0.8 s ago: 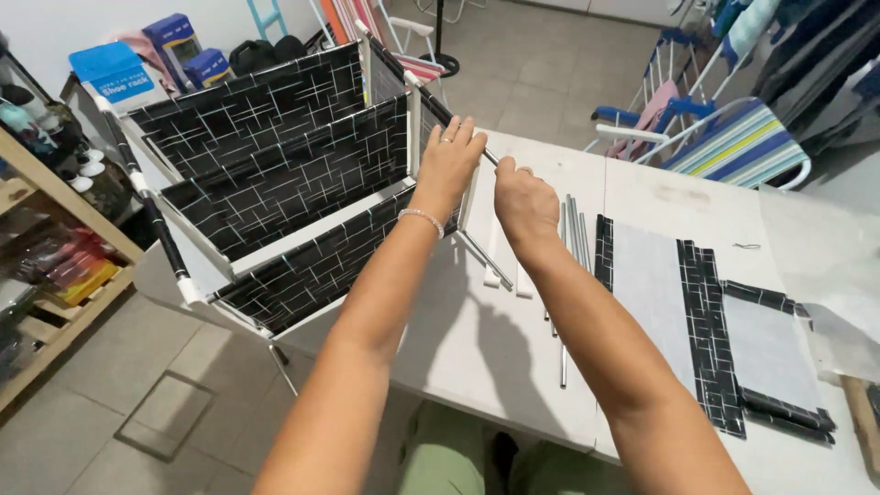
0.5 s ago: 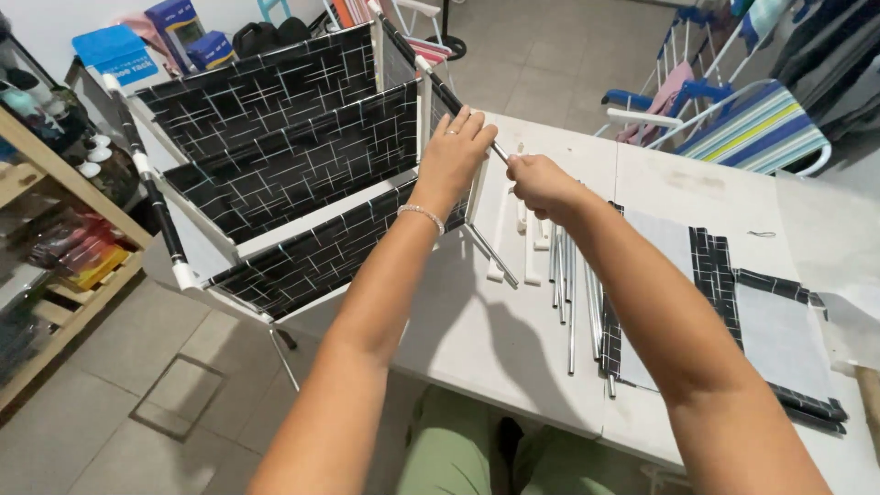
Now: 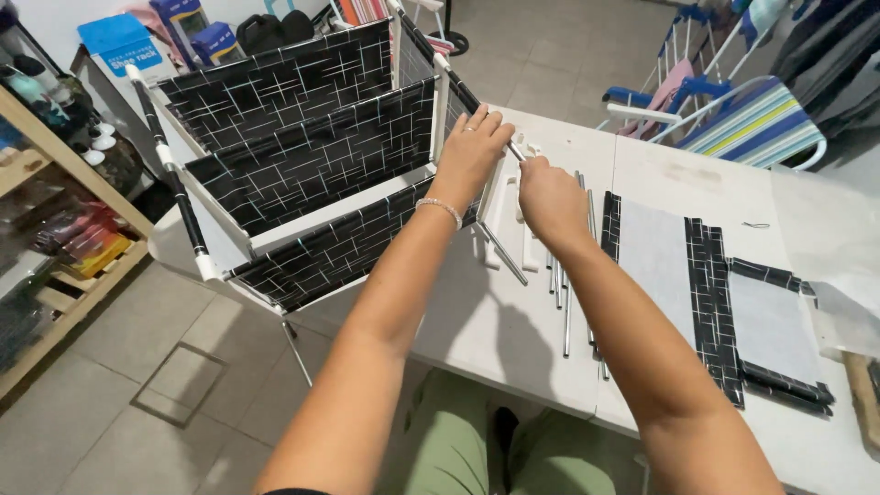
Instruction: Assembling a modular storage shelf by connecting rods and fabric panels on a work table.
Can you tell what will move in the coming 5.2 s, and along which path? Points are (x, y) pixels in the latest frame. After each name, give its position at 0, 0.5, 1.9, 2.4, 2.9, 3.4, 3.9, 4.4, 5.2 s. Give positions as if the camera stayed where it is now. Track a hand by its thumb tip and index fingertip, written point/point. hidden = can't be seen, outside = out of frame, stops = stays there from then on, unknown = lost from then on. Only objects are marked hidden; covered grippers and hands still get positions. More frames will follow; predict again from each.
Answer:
black patterned fabric shelf rack: (305, 165) (302, 163) (311, 161) (317, 157) (299, 168) (281, 180) (279, 191) (282, 197) (326, 162)
short silver metal rod: (538, 177) (537, 187) (577, 269) (560, 270) stops
short silver metal rod: (502, 253) (502, 253) (502, 253) (496, 252) (486, 270) (475, 321) (471, 330) (467, 329) (475, 329)
left hand: (499, 155)/(508, 132) (499, 154)/(507, 134) (504, 215)/(513, 197) (438, 330)/(441, 320) (447, 288)/(446, 281) (459, 260)/(453, 255) (480, 268)/(476, 274) (482, 274)/(482, 289) (489, 273)/(479, 280)
right hand: (525, 161)/(536, 184) (515, 181)/(522, 156) (584, 284)/(586, 277) (489, 262)/(498, 257) (492, 264)/(485, 272) (473, 302)/(467, 309) (466, 313)/(459, 319) (473, 308)/(476, 321) (467, 308)/(467, 320)

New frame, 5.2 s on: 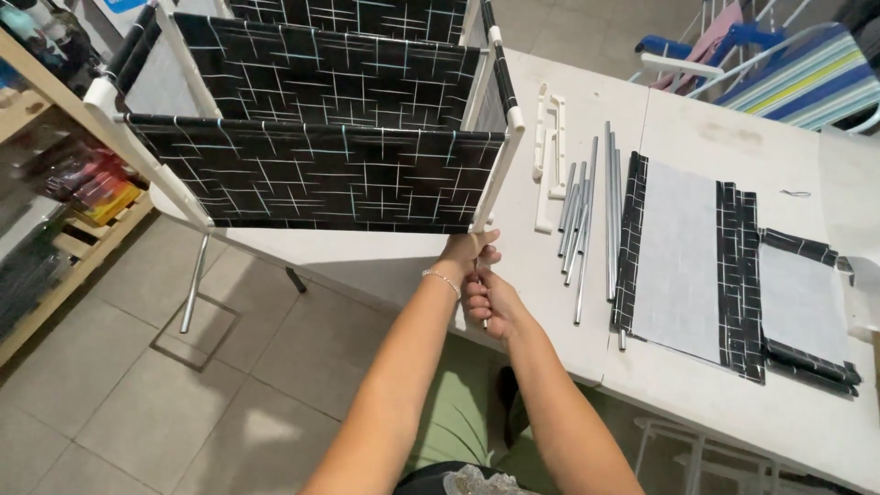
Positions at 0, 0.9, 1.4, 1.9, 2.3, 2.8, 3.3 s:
black patterned fabric shelf rack: (327, 96) (316, 105) (300, 105) (312, 105) (302, 106) (304, 109) (281, 91)
short silver metal rod: (481, 282) (478, 292) (481, 279) (501, 251) (499, 245) (496, 293) (493, 306)
left hand: (501, 230)/(491, 238) (482, 224)/(477, 230) (483, 206)/(483, 222) (507, 183)/(502, 196) (504, 182)/(497, 193) (472, 177)/(474, 183) (508, 209)/(486, 210)
right hand: (476, 265)/(476, 278) (473, 262)/(468, 268) (474, 244)/(469, 256) (507, 243)/(513, 229) (500, 223)/(497, 231) (488, 253)/(487, 269) (475, 238)/(475, 251)

